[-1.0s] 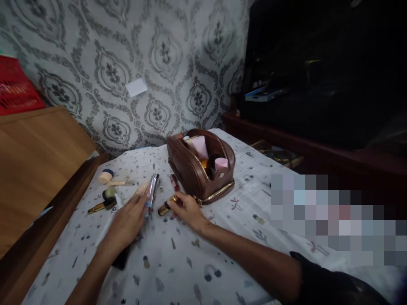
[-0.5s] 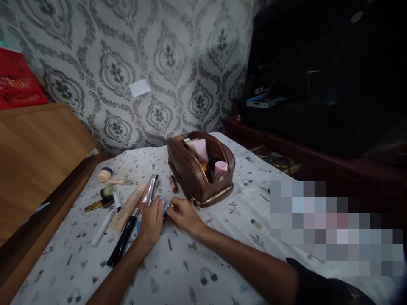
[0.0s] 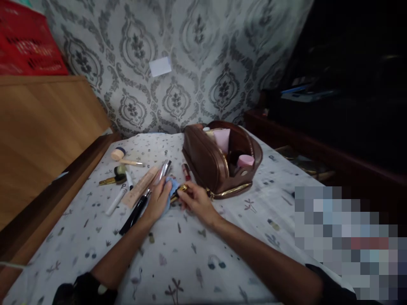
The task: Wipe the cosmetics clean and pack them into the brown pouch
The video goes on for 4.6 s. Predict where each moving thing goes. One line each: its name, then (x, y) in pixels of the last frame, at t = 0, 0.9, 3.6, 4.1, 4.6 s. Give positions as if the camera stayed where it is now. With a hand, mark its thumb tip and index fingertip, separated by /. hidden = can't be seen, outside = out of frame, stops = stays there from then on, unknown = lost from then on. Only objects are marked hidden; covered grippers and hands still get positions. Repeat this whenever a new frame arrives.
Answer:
amber bottle with gold cap: (179, 193) (177, 192) (173, 196) stops
blue cleaning cloth: (172, 191) (171, 191) hidden (161, 206) hidden
left hand: (170, 181)/(175, 181) (170, 181)/(172, 192) unknown
right hand: (176, 191)/(181, 194) (174, 193)/(175, 194) (176, 192)/(175, 190) (172, 198)/(177, 201) (172, 196)/(178, 207)

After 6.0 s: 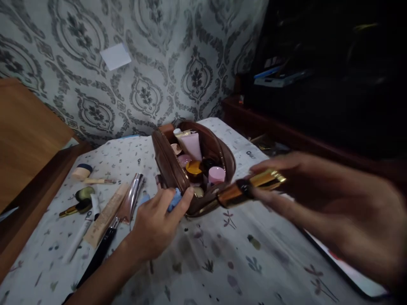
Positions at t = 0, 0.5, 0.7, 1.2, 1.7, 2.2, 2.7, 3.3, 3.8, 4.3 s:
amber bottle with gold cap: (250, 187) (200, 154) (194, 157) (184, 161) hidden hidden hidden hidden hidden hidden
blue cleaning cloth: (170, 200) (174, 201) (175, 201) (174, 203) (175, 202) (175, 202) (175, 202) (176, 199) (174, 202) (152, 225)
left hand: (172, 204)/(190, 190) (176, 205)/(192, 192) (176, 207)/(193, 192) (170, 207)/(193, 193) (169, 205)/(193, 191) (170, 206)/(194, 190) (169, 204)/(194, 189) (171, 202)/(197, 187) (173, 203)/(192, 191) (156, 227)/(169, 211)
right hand: (256, 189)/(255, 173) (199, 158)/(194, 155) unknown

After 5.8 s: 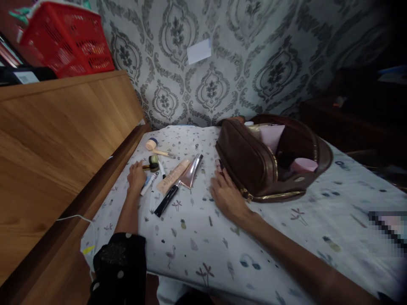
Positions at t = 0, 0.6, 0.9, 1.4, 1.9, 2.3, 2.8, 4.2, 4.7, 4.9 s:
slim gold cosmetic tube: (147, 167) (148, 167) (146, 165) (190, 173) (208, 188) (211, 181) (213, 190) stops
blue cleaning cloth: (147, 180) (147, 183) (147, 181) (178, 177) (195, 185) (207, 196) (206, 201) stops
left hand: (142, 172)/(143, 162) (146, 170)/(144, 169) (146, 168)/(143, 167) (187, 177)/(186, 173) (203, 185)/(203, 183) (197, 161)/(201, 161) (207, 175)/(205, 183) (206, 175)/(204, 183) (205, 175)/(207, 180) (204, 174)/(204, 182)
right hand: (213, 187)/(211, 182) (214, 187)/(211, 186) (214, 188)/(210, 188) (213, 188)/(209, 173) (210, 192)/(208, 189) (217, 189)/(214, 190) (213, 197)/(215, 195) (215, 195)/(218, 189) (216, 191)/(215, 193) (216, 191)/(214, 197)

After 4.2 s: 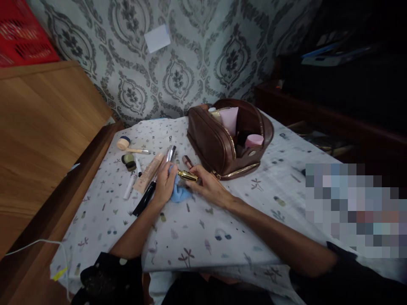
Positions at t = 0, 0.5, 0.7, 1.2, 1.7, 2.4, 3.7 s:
slim gold cosmetic tube: (188, 176) (187, 176) (186, 177) (183, 176) (181, 180) (185, 181) (244, 117)
blue cleaning cloth: (179, 191) (180, 191) (180, 191) (181, 189) (182, 197) (183, 203) (224, 162)
left hand: (176, 164)/(177, 172) (175, 164)/(179, 169) (174, 164)/(176, 172) (186, 171)/(183, 164) (178, 166)/(176, 180) (180, 165)/(185, 173) (216, 167)/(243, 149)
right hand: (187, 182)/(190, 176) (187, 178)/(188, 180) (187, 178)/(187, 184) (187, 176)/(192, 177) (180, 190)/(186, 182) (182, 197)/(181, 173) (243, 121)/(246, 119)

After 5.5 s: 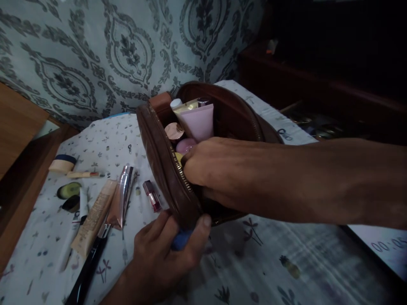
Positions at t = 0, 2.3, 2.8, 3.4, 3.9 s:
small pink lipstick: (151, 196) hidden (165, 220) (158, 221) (149, 241)
blue cleaning cloth: (181, 240) (153, 229) (150, 253) (130, 283) (128, 295)
left hand: (189, 230)/(212, 214) (163, 207)/(155, 189) (150, 222)/(147, 214) (123, 239)/(137, 229) (107, 244)/(134, 245)
right hand: (186, 187)/(199, 200) outside (156, 252)/(146, 218) (145, 254)/(148, 231) (126, 294)/(135, 251)

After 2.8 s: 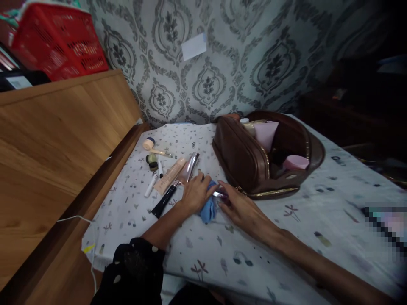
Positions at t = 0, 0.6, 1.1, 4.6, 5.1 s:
small pink lipstick: (220, 194) (217, 191) (212, 198) hidden hidden
blue cleaning cloth: (209, 206) (207, 205) (207, 209) (251, 179) (253, 179)
left hand: (216, 185)/(210, 184) (211, 179)/(213, 182) (207, 175)/(208, 191) (244, 181)/(262, 177) (244, 180)/(264, 175)
right hand: (220, 200)/(215, 181) (219, 194)/(215, 189) (211, 204)/(207, 195) unknown

